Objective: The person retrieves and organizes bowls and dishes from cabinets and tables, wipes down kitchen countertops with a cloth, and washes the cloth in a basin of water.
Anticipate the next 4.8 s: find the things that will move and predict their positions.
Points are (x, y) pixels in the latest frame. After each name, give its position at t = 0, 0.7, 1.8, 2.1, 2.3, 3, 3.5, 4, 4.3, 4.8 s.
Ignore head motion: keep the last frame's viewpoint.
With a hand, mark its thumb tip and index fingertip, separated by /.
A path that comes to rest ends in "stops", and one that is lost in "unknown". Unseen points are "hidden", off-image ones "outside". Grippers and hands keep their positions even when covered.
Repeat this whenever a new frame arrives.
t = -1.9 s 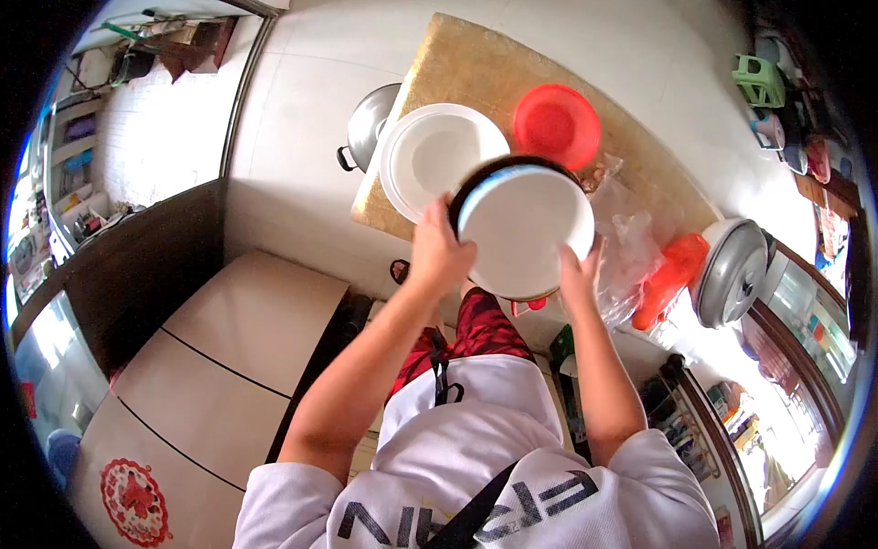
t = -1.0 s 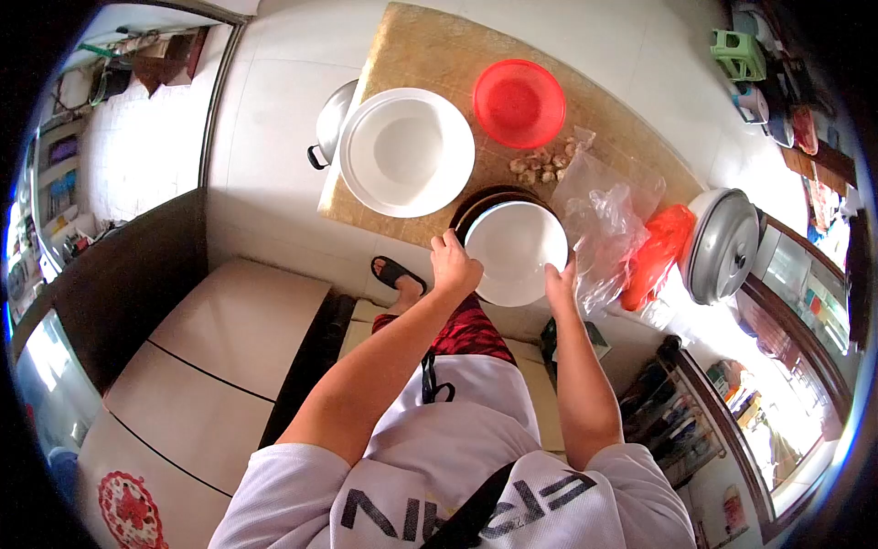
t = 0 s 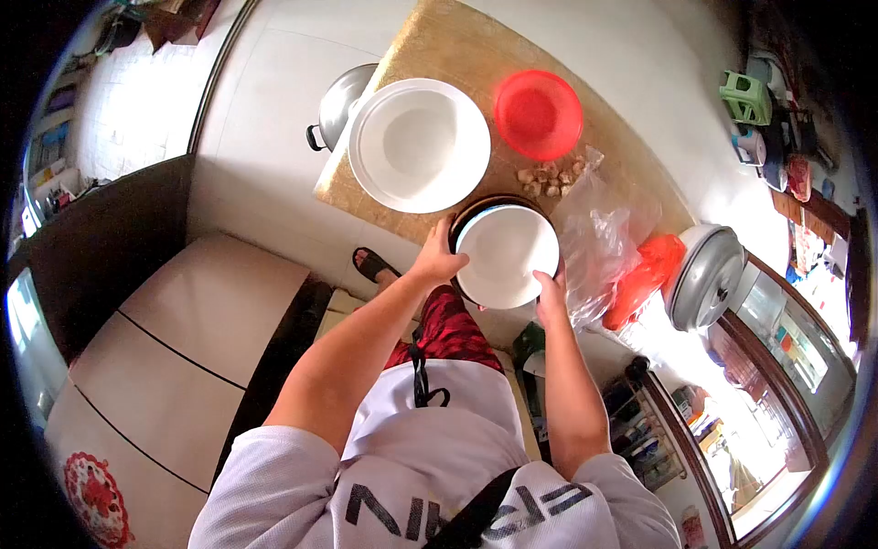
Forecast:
stack of blue and brown bowls: (505, 254) (520, 272) (416, 149) (420, 151) (421, 151) (421, 149) (420, 153) (413, 153) (365, 227) outside
large white bowl: (418, 145) (418, 145) hidden hidden hidden hidden (403, 89) (391, 88) (329, 118) hidden
left hand: (464, 255)/(448, 213) (482, 279)/(458, 220) (360, 162)/(358, 122) (361, 161)/(361, 127) (361, 162)/(359, 126) (370, 143)/(354, 125) (337, 139)/(358, 121) (313, 171)/(349, 124) (239, 292)/(278, 202) outside/(216, 535)
right hand: (537, 269)/(551, 247) (560, 290)/(561, 269) (473, 152)/(471, 134) (476, 159)/(474, 141) (476, 161)/(477, 140) (467, 141)/(490, 124) (506, 128)/(481, 109) (500, 150)/(477, 128) (494, 163)/(451, 134) outside/(185, 520)

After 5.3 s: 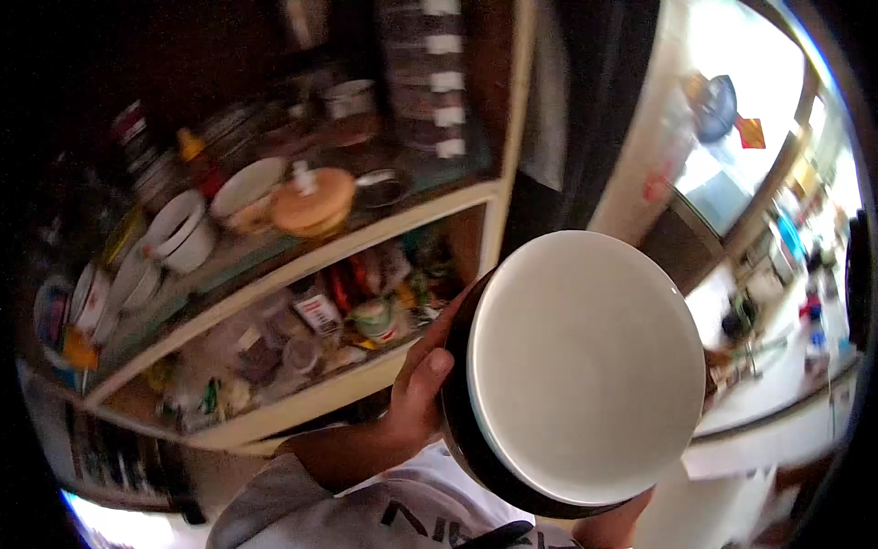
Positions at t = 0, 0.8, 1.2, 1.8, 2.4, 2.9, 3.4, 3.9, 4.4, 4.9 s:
stack of blue and brown bowls: (576, 373) (84, 110) (121, 33) (185, 59) (201, 78) (203, 88) (207, 85) (209, 83) (193, 87) (193, 87)
large white bowl: hidden (114, 227) (125, 93) (197, 108) (216, 122) (220, 129) (221, 125) (222, 125) (209, 126) (209, 126)
right hand: (664, 399)/(645, 377) outside outside (231, 3)/(215, 28) (243, 19)/(232, 43) (236, 33)/(226, 57) (249, 34)/(247, 49) (251, 31)/(243, 47) (215, 7)/(237, 13) (237, 126)/(254, 108)

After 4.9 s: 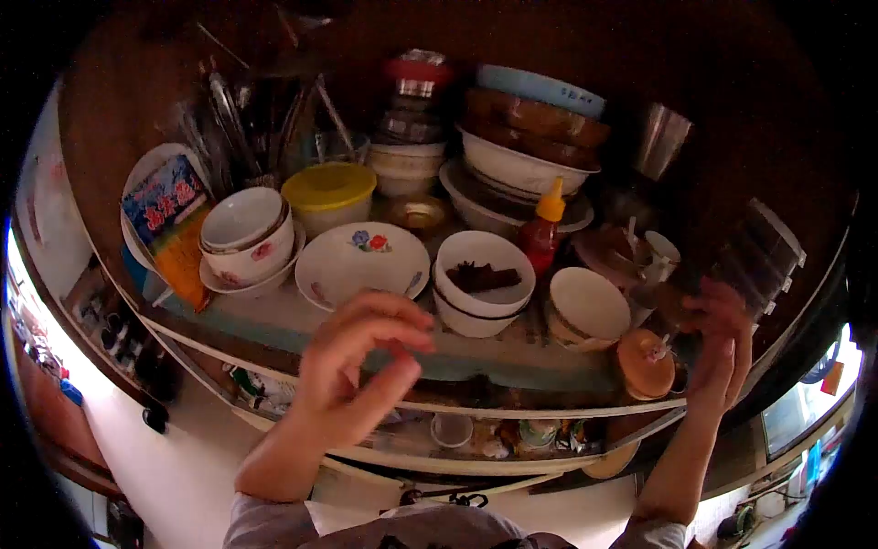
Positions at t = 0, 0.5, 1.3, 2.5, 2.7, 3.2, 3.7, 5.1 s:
left hand: (410, 365)/(421, 341) (510, 483)/(522, 467) (683, 514)/(691, 507) (735, 538)/(733, 536) (740, 539)/(739, 537) unknown
right hand: (732, 342)/(713, 304) (718, 444)/(708, 430) (671, 538)/(669, 534) unknown

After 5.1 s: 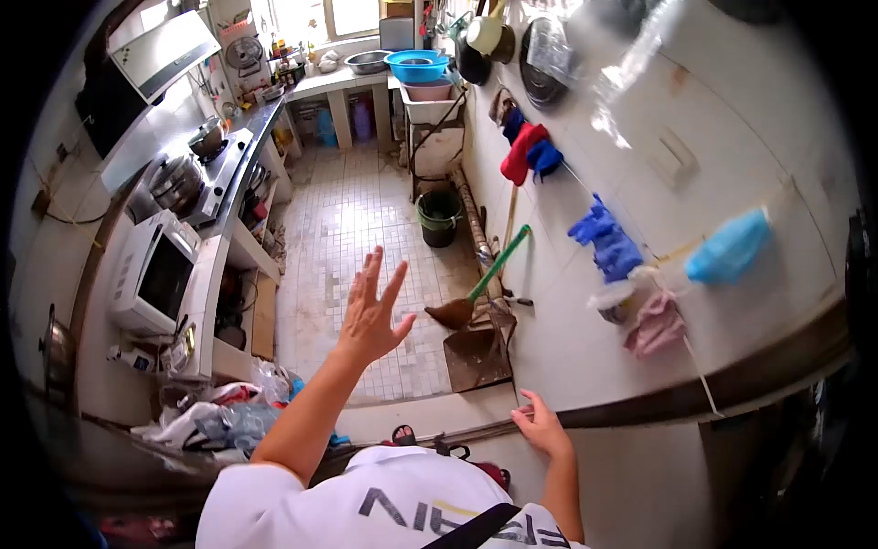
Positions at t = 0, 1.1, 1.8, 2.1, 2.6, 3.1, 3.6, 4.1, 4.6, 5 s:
pinkish-gray cloth: (502, 106) (507, 104) (371, 102) (310, 81) (257, 83) (251, 123) (256, 119) (252, 110) (262, 102) (274, 94)
small steel basin: (270, 93) (270, 93) (270, 93) (270, 93) (270, 93) (270, 93) (270, 93) (270, 93) (281, 83) (301, 77)
left hand: (411, 317)/(405, 263) (299, 201)/(293, 189) (319, 109)/(320, 106) (311, 98)/(307, 93) (248, 95)/(249, 92) (261, 123)/(249, 129) (263, 116)/(251, 120) (261, 108)/(251, 108) (271, 100)/(265, 100) (281, 91)/(281, 90)
right hand: (513, 414)/(525, 392) (501, 105)/(499, 110) (385, 99)/(384, 99) (317, 83)/(314, 85) (260, 82)/(260, 84) (273, 100)/(273, 104) (305, 86)/(304, 88) (283, 85)/(284, 89) (291, 79)/(291, 81) (310, 77)/(310, 79)

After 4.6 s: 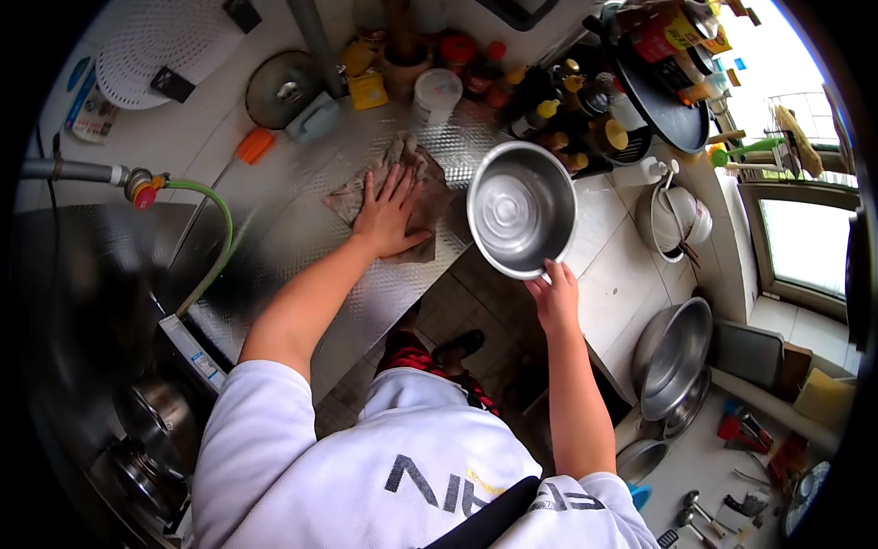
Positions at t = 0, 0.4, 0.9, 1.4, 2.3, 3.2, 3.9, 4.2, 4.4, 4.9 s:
pinkish-gray cloth: (395, 199) (470, 178) (362, 283) (295, 352) (318, 322) (333, 286) (386, 259) (482, 208) (541, 231) (572, 232)
small steel basin: (521, 210) (576, 290) (489, 220) (386, 189) (355, 174) stops
left hand: (427, 232)/(419, 182) (499, 197)/(508, 174) (385, 327)/(374, 283) (308, 357)/(276, 337) (339, 358)/(327, 323) (159, 179)/(168, 181) (427, 290)/(425, 243) (528, 234)/(535, 203) (584, 252)/(584, 227) (478, 294)/(485, 284)
right hand: (549, 260)/(543, 257) (572, 339)/(568, 334) (520, 266)/(515, 268) (426, 224)/(421, 227) (464, 312)/(459, 316) (480, 325)/(473, 329) (504, 336)/(496, 339) (513, 332)/(505, 334) (557, 312)/(553, 309) (564, 211)/(588, 198)

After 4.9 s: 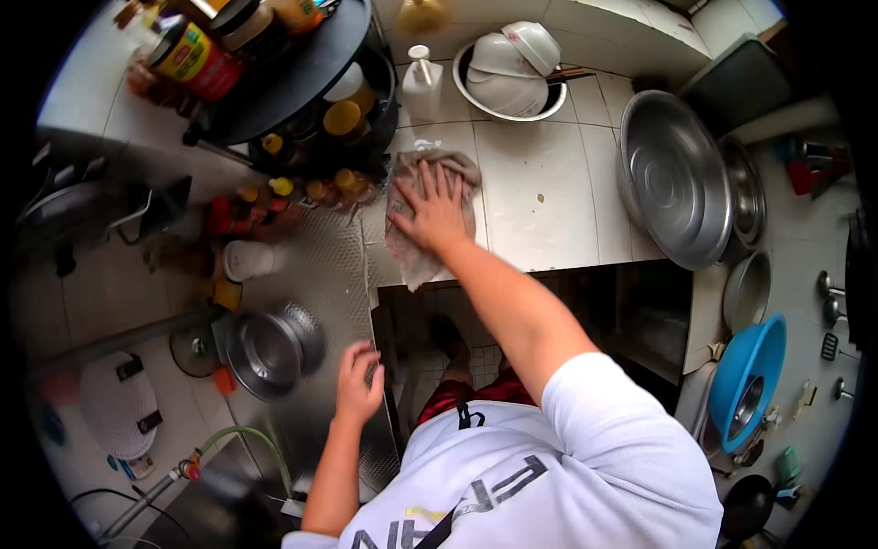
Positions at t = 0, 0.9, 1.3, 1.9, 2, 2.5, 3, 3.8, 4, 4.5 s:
pinkish-gray cloth: (431, 211) (470, 212) (568, 248) (617, 249) (606, 240) (585, 149) (586, 113) (488, 177) (583, 183) (471, 174)
left hand: (380, 368)/(377, 357) (460, 390)/(460, 381) (503, 387)/(502, 378) (545, 387)/(542, 382) (544, 381)/(541, 377) (464, 333)/(463, 328) (413, 287)/(416, 284) (425, 276)/(429, 272) unknown
right hand: (394, 216)/(401, 178) (446, 272)/(445, 245) (575, 281)/(583, 273) (605, 268)/(610, 245) (591, 255)/(596, 232) (574, 130)/(586, 120) (558, 113)/(558, 101) (502, 204)/(504, 196) (567, 188)/(586, 180) (471, 183)/(479, 178)

